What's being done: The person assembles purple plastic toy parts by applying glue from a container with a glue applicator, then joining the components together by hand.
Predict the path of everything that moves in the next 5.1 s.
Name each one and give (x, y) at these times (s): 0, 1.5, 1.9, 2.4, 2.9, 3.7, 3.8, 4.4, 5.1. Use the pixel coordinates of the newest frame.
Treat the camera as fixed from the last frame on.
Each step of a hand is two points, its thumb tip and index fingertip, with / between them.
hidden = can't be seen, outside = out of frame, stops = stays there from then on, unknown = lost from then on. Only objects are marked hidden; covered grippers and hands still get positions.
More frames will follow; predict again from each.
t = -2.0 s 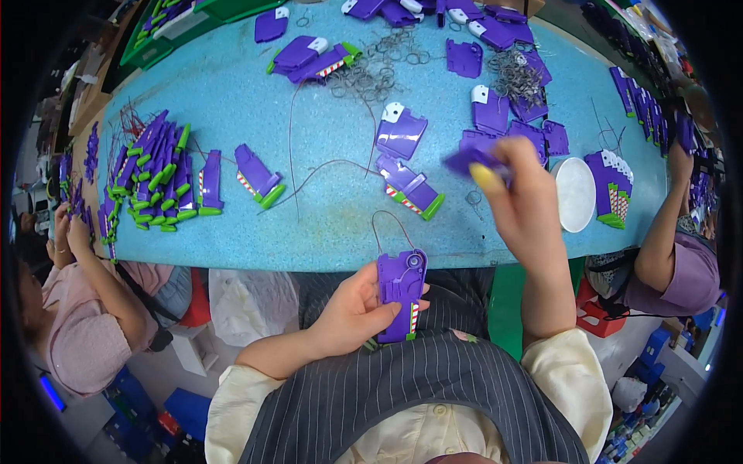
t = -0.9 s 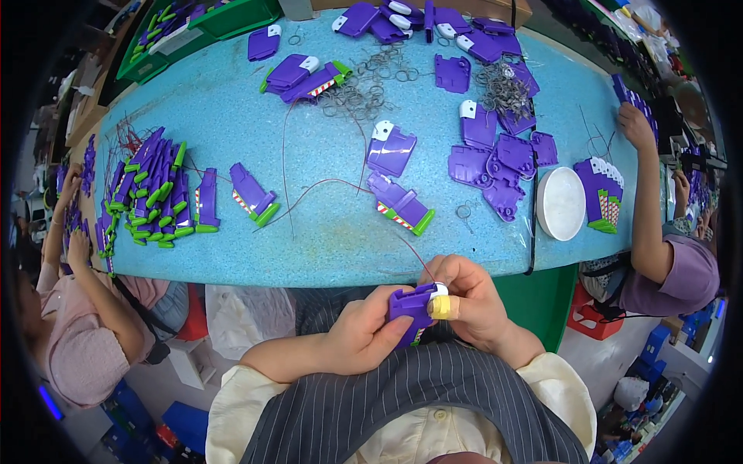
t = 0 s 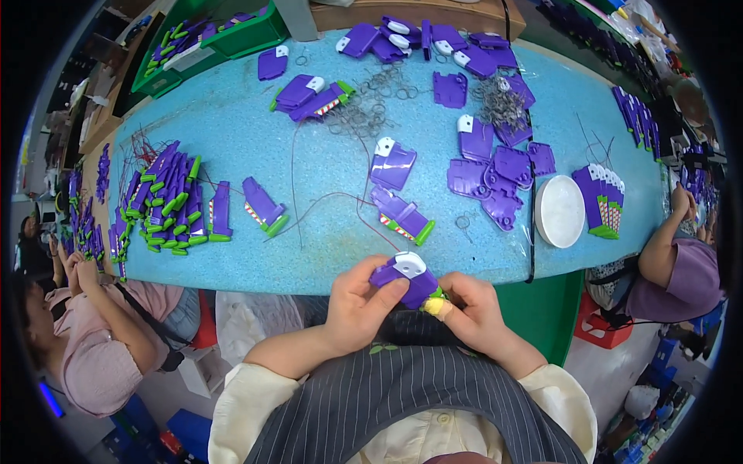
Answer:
purple toy wing assembly with green tip: (420, 290) (596, 211) stops
purple cover with white corner: (398, 271) (590, 185) stops
purple cover with white corner: (475, 138) (436, 135) (437, 261) (422, 236) (459, 141) stops
purple base plate: hidden hidden (432, 264) (360, 232) (241, 191) (409, 281) (408, 277) (388, 272) (389, 272)
purple wing with green tip and wire: (402, 216) (402, 216) (402, 216) (402, 216) (401, 220) (397, 298) (395, 295) (399, 308) (394, 312)
purple base plate: (469, 177) (436, 178) (444, 162) stops
left hand: (402, 285)/(404, 268) (436, 153)/(443, 104) (426, 254)/(432, 214) (345, 249)/(346, 222) (236, 204)/(245, 185) (406, 301)/(407, 272) (404, 296)/(406, 269) (390, 290)/(394, 257) (392, 291)/(398, 258)
right hand: (431, 305)/(434, 297) (587, 204)/(602, 195) (435, 305)/(443, 209) (412, 256)/(436, 194) (420, 250)/(422, 217) (455, 189)/(436, 174) (447, 201)/(432, 184) (424, 270)/(426, 250) (417, 270)/(427, 254)

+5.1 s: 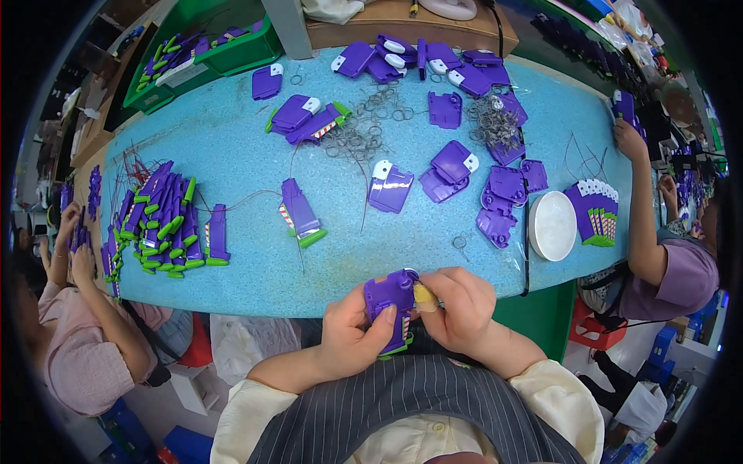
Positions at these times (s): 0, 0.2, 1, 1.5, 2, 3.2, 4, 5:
purple cover with white corner: (454, 161) (454, 161) (454, 161) (454, 161) (454, 161) (454, 161) (450, 173) (423, 317)
purple base plate: (390, 293) (395, 297) (404, 303) (397, 288) (400, 281) (425, 291) (396, 308) (418, 326)
purple wing with green tip and wire: (397, 333) (403, 338) (399, 337) (397, 309) (408, 324) (418, 332) (398, 348) (417, 355)
small metal torsion spring: (460, 242) (460, 242) (460, 242) (460, 242) (461, 242) (444, 290) (408, 294) hidden
left hand: (393, 312)/(398, 280) (396, 316)/(400, 285) (403, 328)/(415, 302) (403, 302)/(400, 277) (401, 301)/(410, 275) (419, 315)/(433, 286) (398, 336)/(407, 302) (416, 338)/(423, 314)
right hand: (417, 291)/(427, 275) (421, 297)/(433, 285) (448, 212)/(446, 194) (421, 295)/(417, 274) (476, 251)/(482, 234) (464, 297)/(461, 286) (455, 181)/(477, 163) (441, 315)/(444, 286)

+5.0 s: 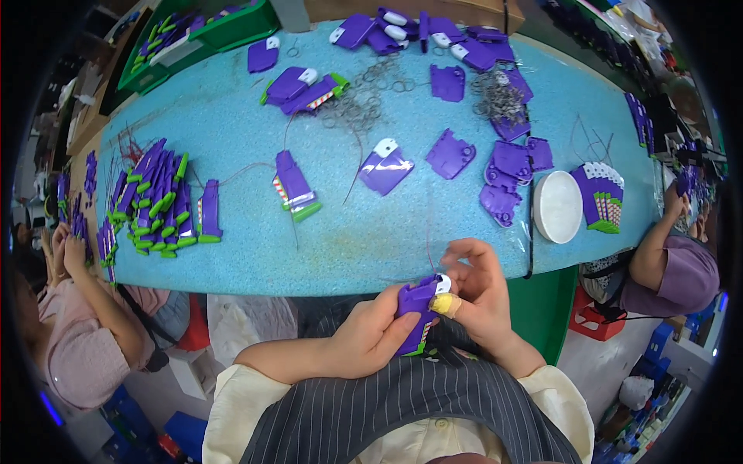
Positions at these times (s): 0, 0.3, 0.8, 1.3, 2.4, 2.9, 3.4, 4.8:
purple cover with white corner: (421, 296) (421, 302) (407, 276) (375, 240) (582, 176) stops
purple wing with green tip and wire: (414, 336) (416, 337) (411, 309) (401, 267) (594, 205) stops
purple wing with green tip and wire: (295, 186) (295, 186) (295, 186) (295, 186) (295, 186) (295, 186) (295, 186) (386, 303)
purple cover with white corner: (290, 85) (290, 85) (290, 85) (290, 85) (266, 66) (402, 267) hidden (406, 201)
purple base plate: hidden hidden hidden hidden (262, 72) (397, 273) (209, 210) (376, 259)
left hand: (414, 319)/(422, 293) (411, 323)/(421, 294) (406, 293)/(408, 273) (379, 254)/(380, 239) (267, 77)/(256, 77) (389, 288)/(396, 241) (206, 220)/(212, 214) (378, 275)/(387, 245)
right hand: (441, 294)/(444, 263) (441, 306)/(445, 292) (424, 295)/(435, 270) (406, 279)/(405, 273) (585, 195)/(599, 180) (404, 300)/(407, 225) (365, 239)/(349, 181) (415, 275)/(422, 256)

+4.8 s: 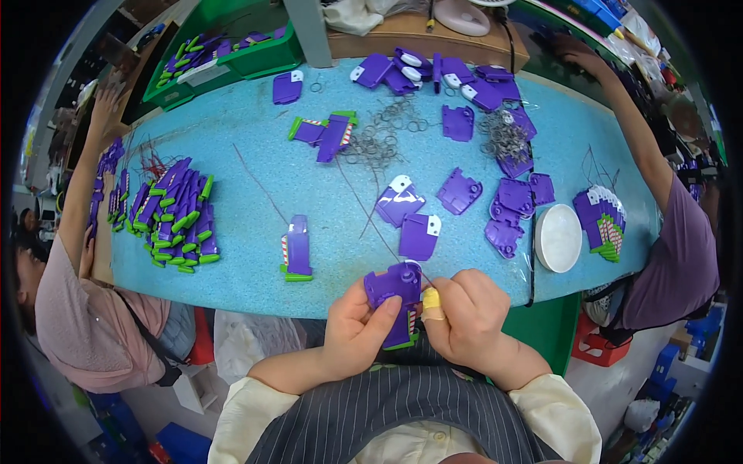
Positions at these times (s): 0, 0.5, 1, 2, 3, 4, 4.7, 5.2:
purple wing with green tip and wire: (401, 326) (410, 327) (395, 343) (365, 303) (423, 311) (424, 345) (421, 327) (419, 343)
purple base plate: (392, 287) (404, 302) (404, 314) (340, 263) (397, 274) (410, 306) (427, 290) (410, 294)
small metal torsion spring: hidden hidden hidden hidden hidden (575, 227) (450, 290) (425, 282)
left hand: (393, 301)/(403, 274) (405, 317)/(409, 289) (402, 338)/(417, 313) (347, 286)/(348, 253) (404, 295)/(410, 261) (408, 323)/(419, 294) (423, 311)/(437, 282) (414, 324)/(431, 294)
right hand: (427, 302)/(435, 285) (431, 305)/(444, 303) (457, 196)/(450, 188) (360, 278)/(358, 246) (535, 241)/(544, 234) (587, 243)/(589, 238) (468, 300)/(465, 292) (464, 298)/(456, 290)

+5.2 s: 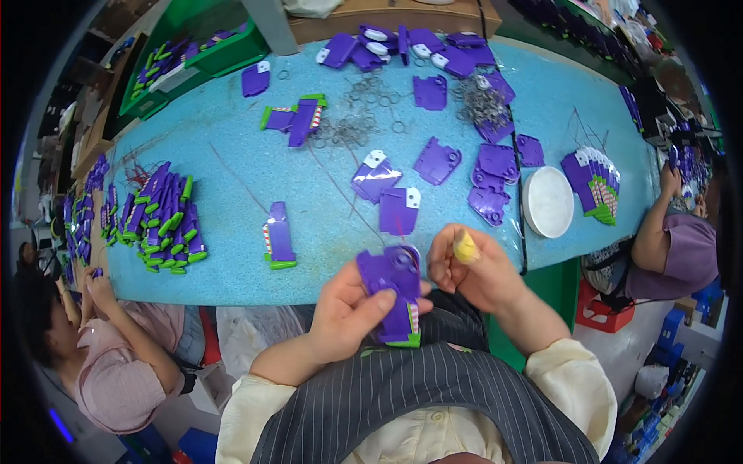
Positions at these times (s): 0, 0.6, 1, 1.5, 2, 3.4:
purple wing with green tip and wire: (401, 322) (375, 304) (389, 343) (405, 339) (405, 336) (405, 286)
purple cover with white corner: (399, 211) (399, 211) (435, 234) (407, 301) (409, 304) (380, 271)
purple base plate: (389, 273) (350, 266) (384, 298) (397, 311) hidden hidden
small metal torsion spring: (403, 259) (359, 253) (394, 282) hidden hidden hidden
left hand: (396, 304)/(411, 271) (356, 286)/(355, 252) (387, 326)/(395, 286) (409, 330)/(414, 295) (400, 319)/(405, 300) (386, 286)/(385, 270)
right hand: (444, 272)/(436, 264) (378, 271)/(377, 255) (436, 253)/(444, 231) (417, 303)/(408, 279) (422, 310)/(427, 290) (413, 297)/(412, 293)

